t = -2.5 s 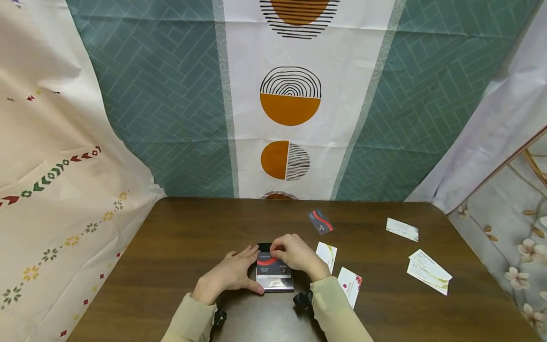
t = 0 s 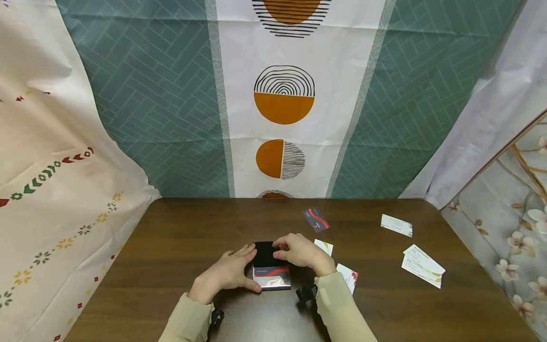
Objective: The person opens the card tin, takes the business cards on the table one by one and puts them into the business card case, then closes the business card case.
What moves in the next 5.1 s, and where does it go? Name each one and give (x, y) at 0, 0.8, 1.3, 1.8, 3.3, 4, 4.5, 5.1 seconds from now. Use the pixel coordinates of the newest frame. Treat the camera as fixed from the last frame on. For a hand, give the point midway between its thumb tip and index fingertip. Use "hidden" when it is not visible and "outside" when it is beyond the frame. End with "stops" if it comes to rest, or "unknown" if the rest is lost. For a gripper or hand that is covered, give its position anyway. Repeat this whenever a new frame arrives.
white business card with green pattern: (397, 225) (397, 225) (397, 225) (397, 226) (396, 217) (347, 228) (321, 233) (285, 243)
right hand: (270, 252) (342, 221) (377, 217) (399, 223) (395, 214) (347, 224) (321, 230) (284, 241)

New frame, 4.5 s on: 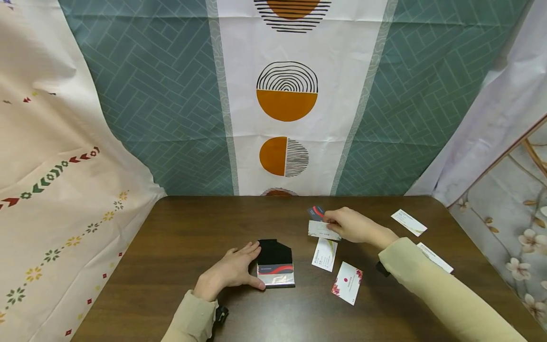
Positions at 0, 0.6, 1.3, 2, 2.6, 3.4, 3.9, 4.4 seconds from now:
white business card with green pattern: (325, 231) (288, 241) (275, 254) (275, 264) (276, 270) stops
right hand: (325, 228) (287, 239) (274, 250) (274, 259) (276, 268) (277, 273) (283, 269) (340, 263)

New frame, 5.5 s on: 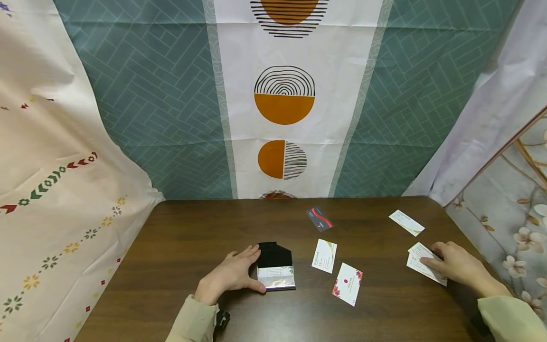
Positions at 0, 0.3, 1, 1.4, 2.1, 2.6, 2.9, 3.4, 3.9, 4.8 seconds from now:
white business card with gold curve: (428, 257) (430, 260) (431, 257) (430, 256) (387, 233) (341, 241) (321, 241) (288, 252) (273, 258) (275, 266)
right hand: (424, 257) (430, 258) (430, 258) (430, 251) (386, 230) (339, 236) (317, 238) (284, 248) (269, 253) (270, 261)

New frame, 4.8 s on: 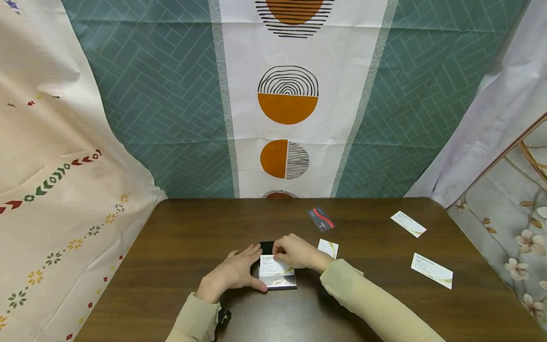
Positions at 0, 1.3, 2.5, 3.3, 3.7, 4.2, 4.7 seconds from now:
right hand: (272, 260) (276, 262) (321, 219) (323, 219) (323, 219) (323, 219) (316, 211)

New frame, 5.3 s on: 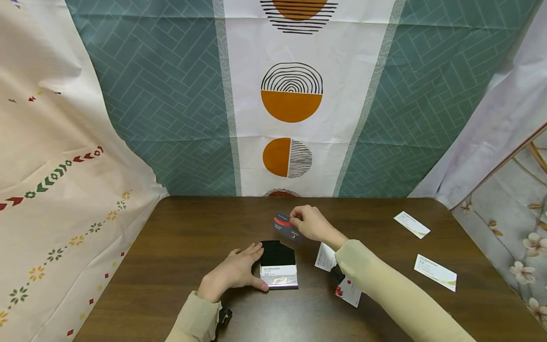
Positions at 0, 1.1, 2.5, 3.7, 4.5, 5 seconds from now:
dark business card with red stripe: (288, 228) (279, 265) (277, 273) stops
right hand: (288, 222) (275, 259) (274, 269) (328, 238) (350, 273) (349, 282)

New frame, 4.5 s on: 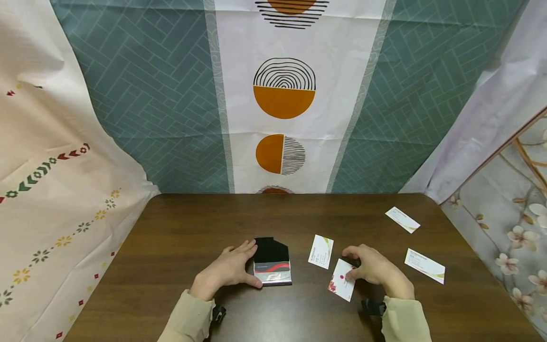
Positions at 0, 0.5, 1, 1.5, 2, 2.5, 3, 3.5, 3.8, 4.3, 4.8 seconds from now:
white business card with red flowers: (343, 279) (344, 280) (351, 284) (339, 272) (312, 253) (280, 246) (273, 255) (269, 253) (268, 259) (270, 265) (271, 270)
right hand: (343, 268) (342, 278) (347, 278) (339, 266) (314, 246) (281, 239) (272, 245) (267, 245) (266, 249) (268, 258) (270, 264)

